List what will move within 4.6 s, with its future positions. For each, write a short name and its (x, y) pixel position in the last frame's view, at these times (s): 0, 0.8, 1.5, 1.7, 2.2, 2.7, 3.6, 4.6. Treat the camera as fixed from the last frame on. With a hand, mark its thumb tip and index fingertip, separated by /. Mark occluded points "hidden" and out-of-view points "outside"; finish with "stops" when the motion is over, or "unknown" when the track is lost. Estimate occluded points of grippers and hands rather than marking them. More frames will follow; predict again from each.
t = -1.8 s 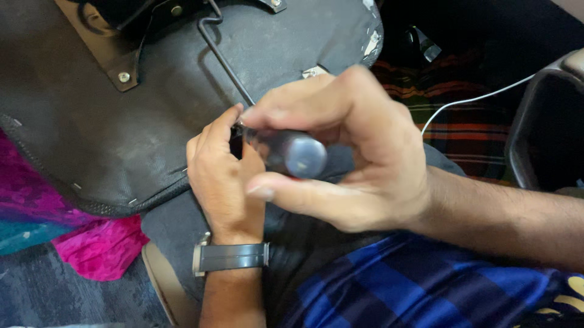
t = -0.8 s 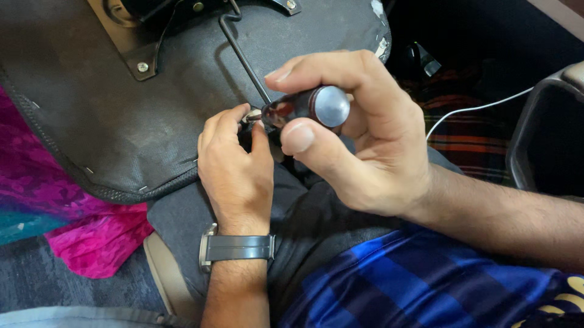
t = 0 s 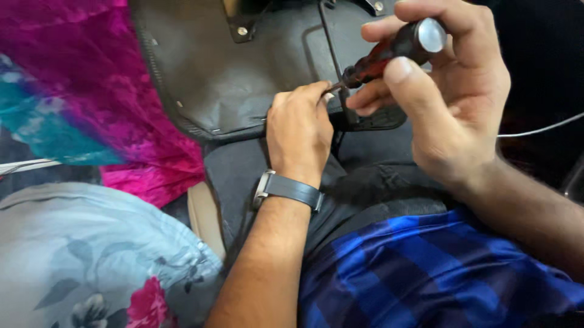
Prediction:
dark red screwdriver with silver cap: (388, 56) (375, 45) (370, 73) (362, 59) (352, 72) (354, 74) (361, 55) (360, 60)
left hand: (322, 96)/(326, 83) (323, 94)/(321, 73) (320, 99)/(327, 79) (325, 96)/(321, 66) (325, 95)/(323, 65) (323, 89)/(329, 76) (323, 87)/(331, 72) (334, 97)/(331, 78)
right hand: (406, 62)/(433, 19) (390, 51)/(395, 18) (343, 85)/(375, 44) (363, 83)/(367, 30) (348, 88)/(365, 41) (341, 84)/(380, 44) (352, 73)/(360, 29) (345, 70)/(370, 29)

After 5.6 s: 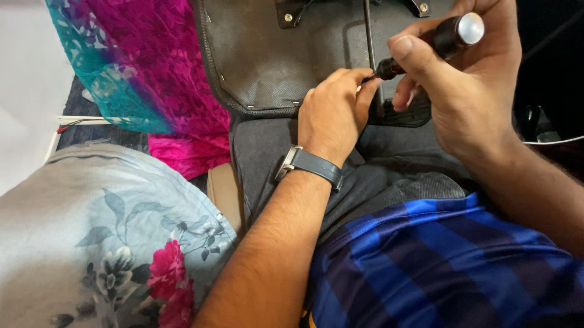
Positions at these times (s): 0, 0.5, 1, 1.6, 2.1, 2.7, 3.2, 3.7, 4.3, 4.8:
dark red screwdriver with silver cap: (425, 49) (403, 38) (408, 49) (421, 55) (419, 53) (401, 37) (412, 48) (424, 52) (410, 36) (403, 37)
left hand: (376, 82)/(370, 74) (369, 76)/(368, 68) (369, 80)/(366, 76) (380, 87)/(370, 75) (377, 80)/(372, 75) (369, 79)/(371, 68) (372, 97)/(368, 59) (377, 83)/(369, 64) (369, 78)/(376, 61) (370, 80)/(371, 69)
right hand: (406, 48)/(436, 16) (399, 57)/(424, 23) (398, 60)/(410, 26) (397, 47)/(428, 24) (399, 49)/(443, 21) (396, 50)/(411, 10) (393, 54)/(424, 17) (398, 47)/(430, 22) (414, 61)/(419, 12) (404, 59)/(411, 20)

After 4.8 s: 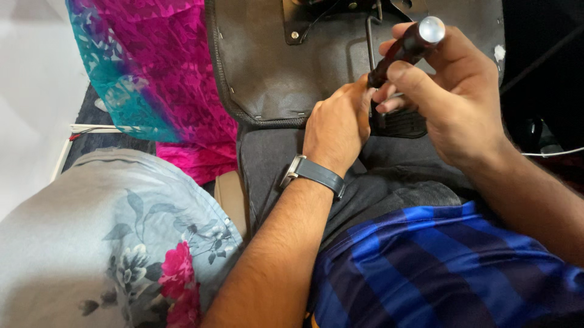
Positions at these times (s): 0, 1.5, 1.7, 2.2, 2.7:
dark red screwdriver with silver cap: (401, 55) (406, 64) (417, 68) stops
right hand: (402, 74)/(408, 39) (382, 75)/(408, 49) (387, 76)/(411, 45) (403, 66)/(431, 44) (403, 68)/(435, 38)

